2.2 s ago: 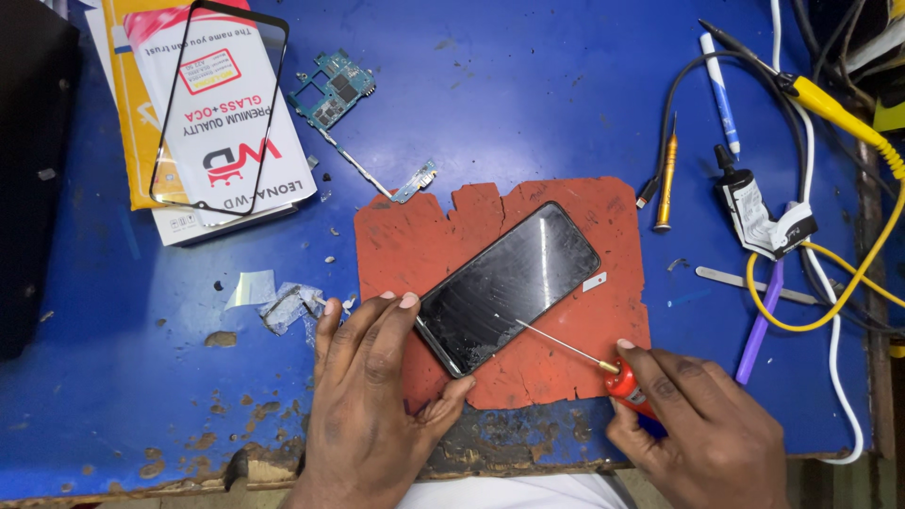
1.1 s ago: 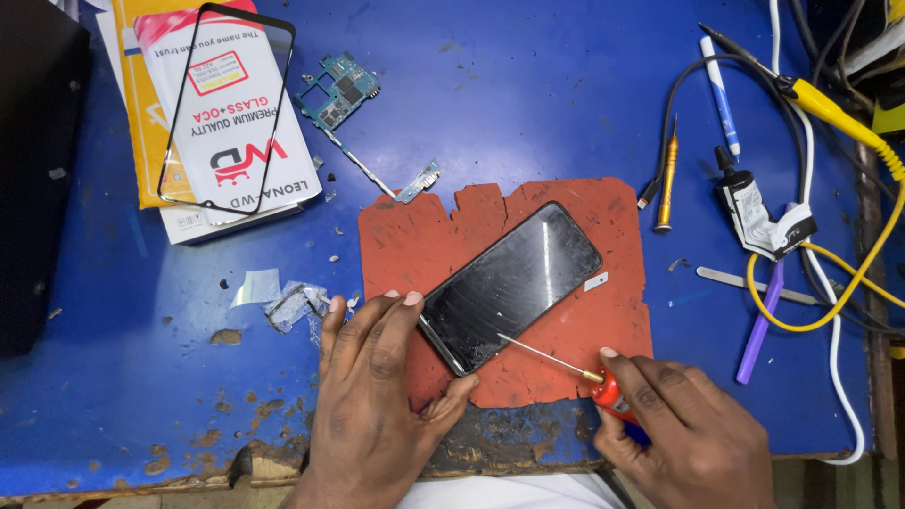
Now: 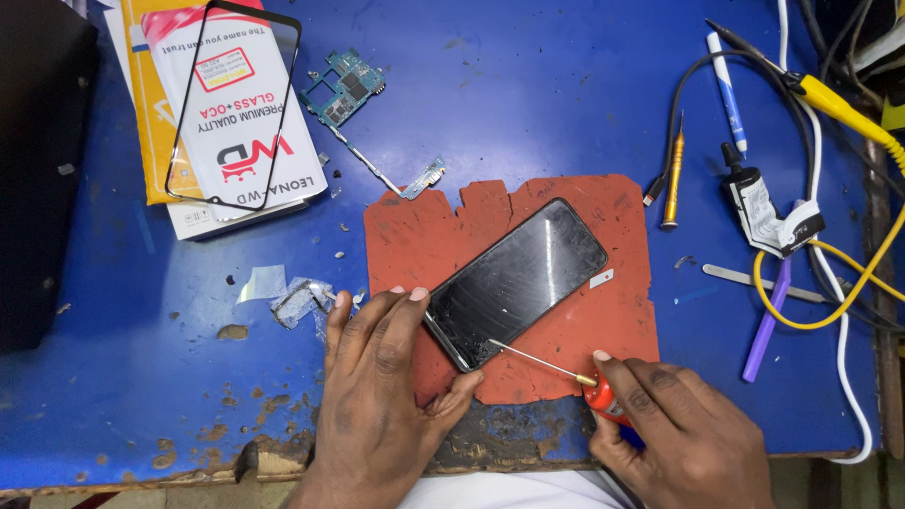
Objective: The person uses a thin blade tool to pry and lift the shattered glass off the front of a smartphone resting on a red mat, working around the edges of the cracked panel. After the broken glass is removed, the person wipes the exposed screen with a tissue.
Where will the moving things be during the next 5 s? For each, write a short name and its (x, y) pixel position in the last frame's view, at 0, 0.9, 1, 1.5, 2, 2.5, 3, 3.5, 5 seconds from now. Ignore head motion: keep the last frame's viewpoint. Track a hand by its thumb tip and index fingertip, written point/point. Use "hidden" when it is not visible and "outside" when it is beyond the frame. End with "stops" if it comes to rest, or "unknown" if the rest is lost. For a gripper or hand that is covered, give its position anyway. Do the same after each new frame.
black smartphone: (513, 286) (515, 286) (515, 286) (513, 286) (513, 285) (513, 285) (508, 286) (508, 286) (492, 302)
red electric tool with thin metal rod: (602, 396) (598, 402) (598, 402) (595, 403) (591, 405) (588, 406) (594, 433) (672, 342) (652, 353)
left hand: (476, 383)/(417, 296) (476, 382)/(417, 297) (476, 382)/(417, 297) (476, 383)/(417, 297) (475, 385)/(415, 296) (474, 382)/(415, 296) (468, 449)/(463, 442) (366, 349)/(360, 335) (452, 391)/(406, 292)
right hand: (603, 413)/(604, 355) (600, 411)/(599, 356) (599, 410)/(599, 358) (598, 413)/(594, 361) (598, 413)/(590, 361) (597, 415)/(586, 360) (603, 428)/(590, 389) (664, 365)/(677, 308) (638, 371)/(653, 309)

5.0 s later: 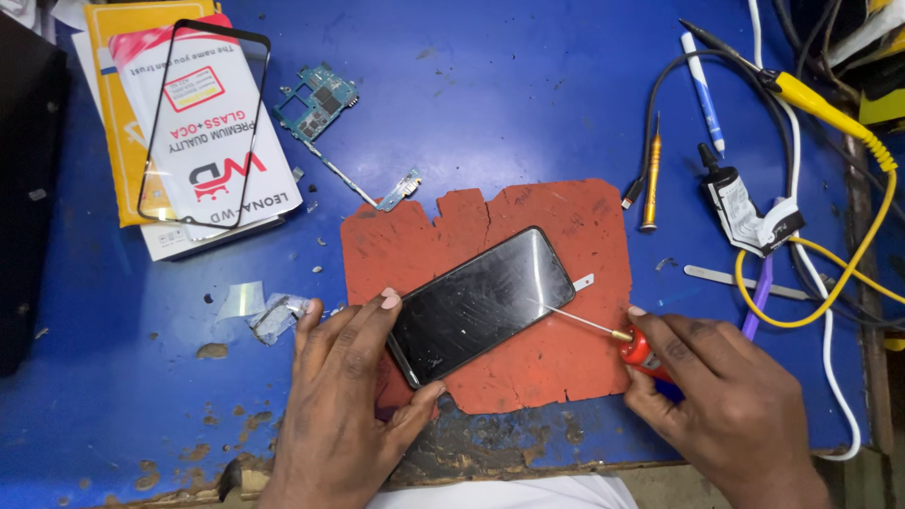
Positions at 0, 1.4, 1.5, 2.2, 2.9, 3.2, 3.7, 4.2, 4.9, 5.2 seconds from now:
red electric tool with thin metal rod: (641, 352) (587, 358) (589, 354) (585, 362) (566, 384) (544, 376) (549, 386) (573, 398) stops
left hand: (440, 397)/(389, 300) (463, 410)/(407, 328) (463, 409)/(407, 328) (459, 405)/(403, 326) (461, 407)/(399, 323) (464, 413)/(391, 321) stops
right hand: (628, 371)/(640, 308) (571, 375)/(586, 316) (571, 374)/(588, 314) (574, 378)/(584, 320) (568, 400)/(560, 343) (542, 390)/(538, 333) (554, 402)/(547, 345) (586, 404)/(566, 354) (587, 409)/(570, 354) (582, 409)/(560, 354)

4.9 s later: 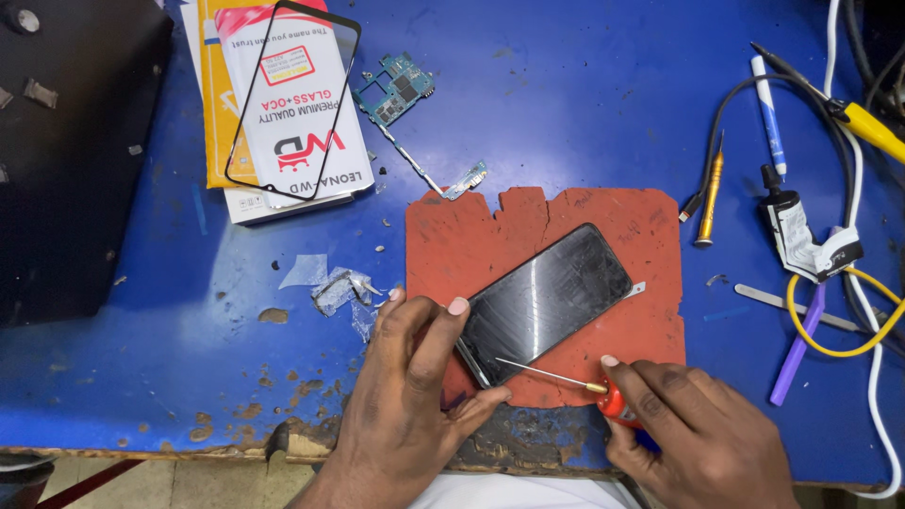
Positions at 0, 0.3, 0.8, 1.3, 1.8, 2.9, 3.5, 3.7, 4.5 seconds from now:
red electric tool with thin metal rod: (614, 403) (609, 406) (603, 402) (577, 384) (579, 384) (630, 363) (612, 356) (606, 360) (602, 383)
left hand: (504, 404)/(459, 304) (502, 404)/(458, 307) (503, 400)/(457, 307) (503, 403)/(458, 305) (503, 399)/(459, 304) (388, 322)/(387, 291) (503, 401)/(464, 311) stops
right hand: (623, 416)/(613, 359) (619, 415)/(604, 358) (613, 414)/(599, 352) (576, 397)/(577, 342) (578, 400)/(581, 341) (615, 380)/(640, 315) (602, 370)/(618, 319) (595, 376)/(613, 325) (604, 392)/(608, 339)

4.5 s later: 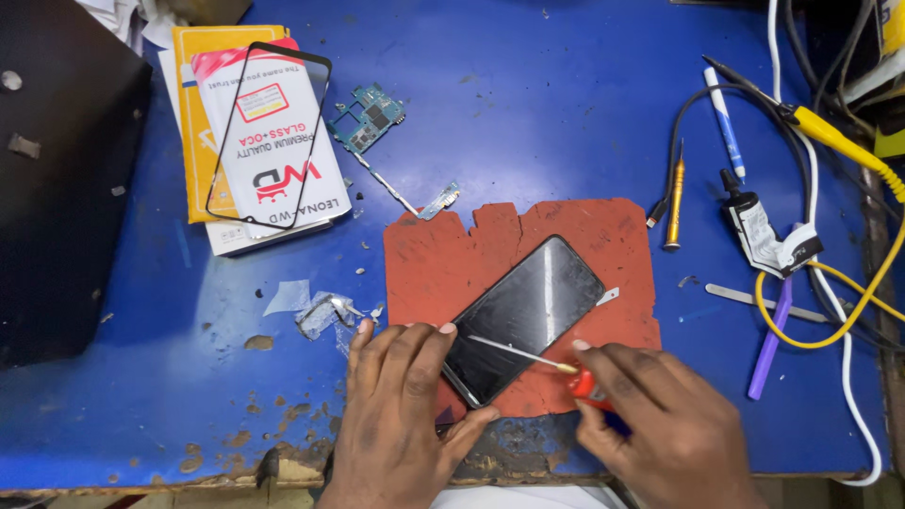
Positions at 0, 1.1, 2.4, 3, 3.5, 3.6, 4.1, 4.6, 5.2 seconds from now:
black smartphone: (519, 321) (505, 322) (507, 329) (510, 332) (507, 330) (508, 331) (507, 333) (506, 336) (535, 363)
red electric tool with thin metal rod: (587, 387) (700, 365) (703, 381) (696, 373) (655, 388) (669, 379) (728, 339) (739, 340) (739, 340)
left hand: (493, 415)/(447, 325) (441, 409)/(447, 359) (460, 416)/(429, 326) (466, 421)/(433, 331) (458, 440)/(464, 421) (460, 440)/(457, 430) (367, 344)/(353, 276) (495, 406)/(435, 298) (402, 353)/(401, 325)
right hand: (590, 396)/(589, 344) (668, 384)/(689, 326) (680, 397)/(695, 340) (674, 386)/(687, 333) (635, 401)/(644, 347) (644, 390)/(658, 337) (700, 337)/(734, 284) (570, 415)/(563, 324) (564, 347)/(532, 308)

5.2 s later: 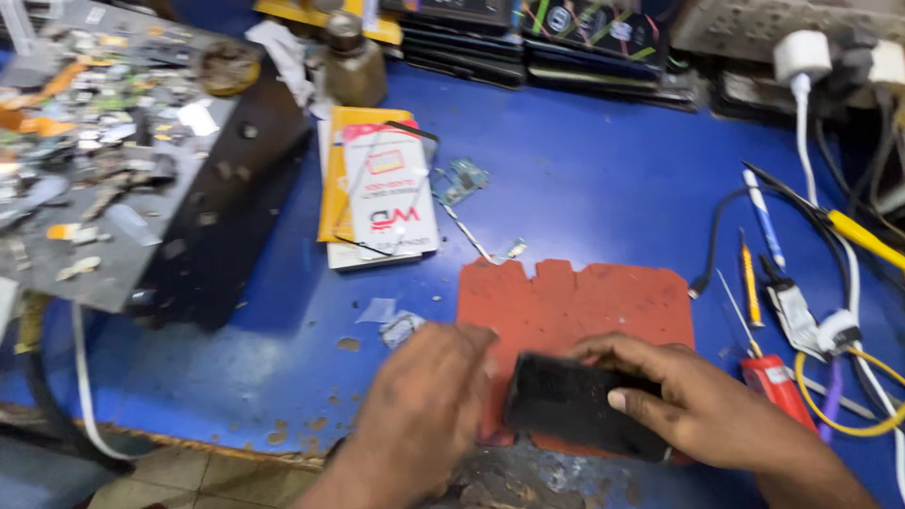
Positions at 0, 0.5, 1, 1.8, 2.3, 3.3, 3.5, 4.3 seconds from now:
black smartphone: (587, 407) (570, 395) (561, 397) (565, 393) (577, 393) stops
crumpled white tissue: (283, 54) (283, 54) (293, 46) outside (551, 276) (545, 290) (534, 312) (528, 325)
flat white tissue sheet: hidden hidden hidden (271, 38) (546, 271) (595, 199) stops
left hand: (478, 366)/(483, 341) (277, 23)/outside (299, 38)/(295, 24) outside (519, 274)/(542, 263) (538, 320)/(530, 260) (510, 309)/(519, 300) (519, 311)/(505, 253)
right hand: (615, 398)/(585, 359) (592, 392)/(569, 354) (601, 384)/(581, 359) (598, 378)/(586, 354) (596, 330)/(602, 248) (562, 306)/(570, 303) (573, 321)/(587, 318) (545, 335)/(546, 302)

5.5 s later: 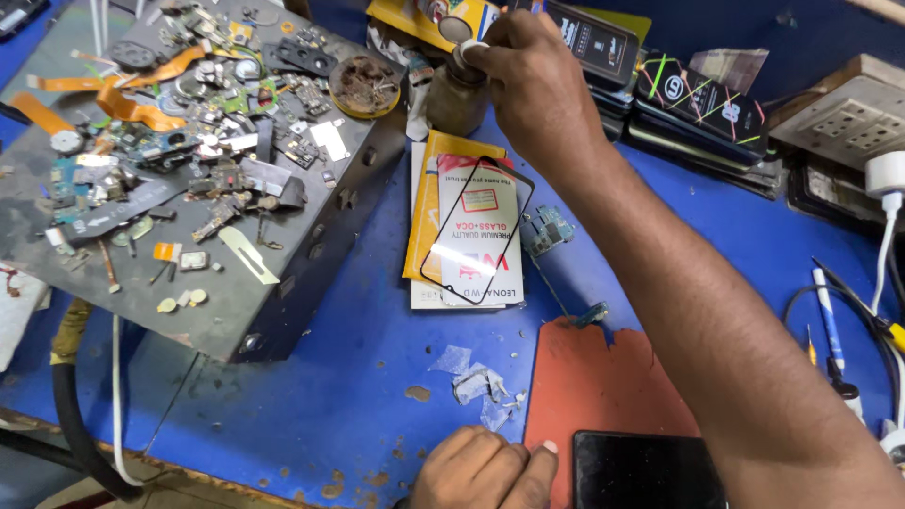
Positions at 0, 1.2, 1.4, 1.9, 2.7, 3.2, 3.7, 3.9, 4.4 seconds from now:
crumpled white tissue: (471, 54) (473, 54) (471, 52) (668, 304) (609, 471) (691, 447) (584, 464) (684, 448) (586, 460)
left hand: (543, 464)/(544, 446) (544, 454)/(547, 451) (543, 464)/(548, 452) (525, 478)/(539, 445) outside/(592, 438) outside/(573, 430) outside/(578, 431) outside/(579, 427) outside/(580, 425)
right hand: (492, 72)/(463, 46) (486, 67)/(465, 50) (498, 58)/(468, 42) (689, 331)/(672, 304) outside/(607, 490) (641, 504)/(664, 450) outside/(590, 489) (639, 505)/(661, 452) outside/(589, 481)

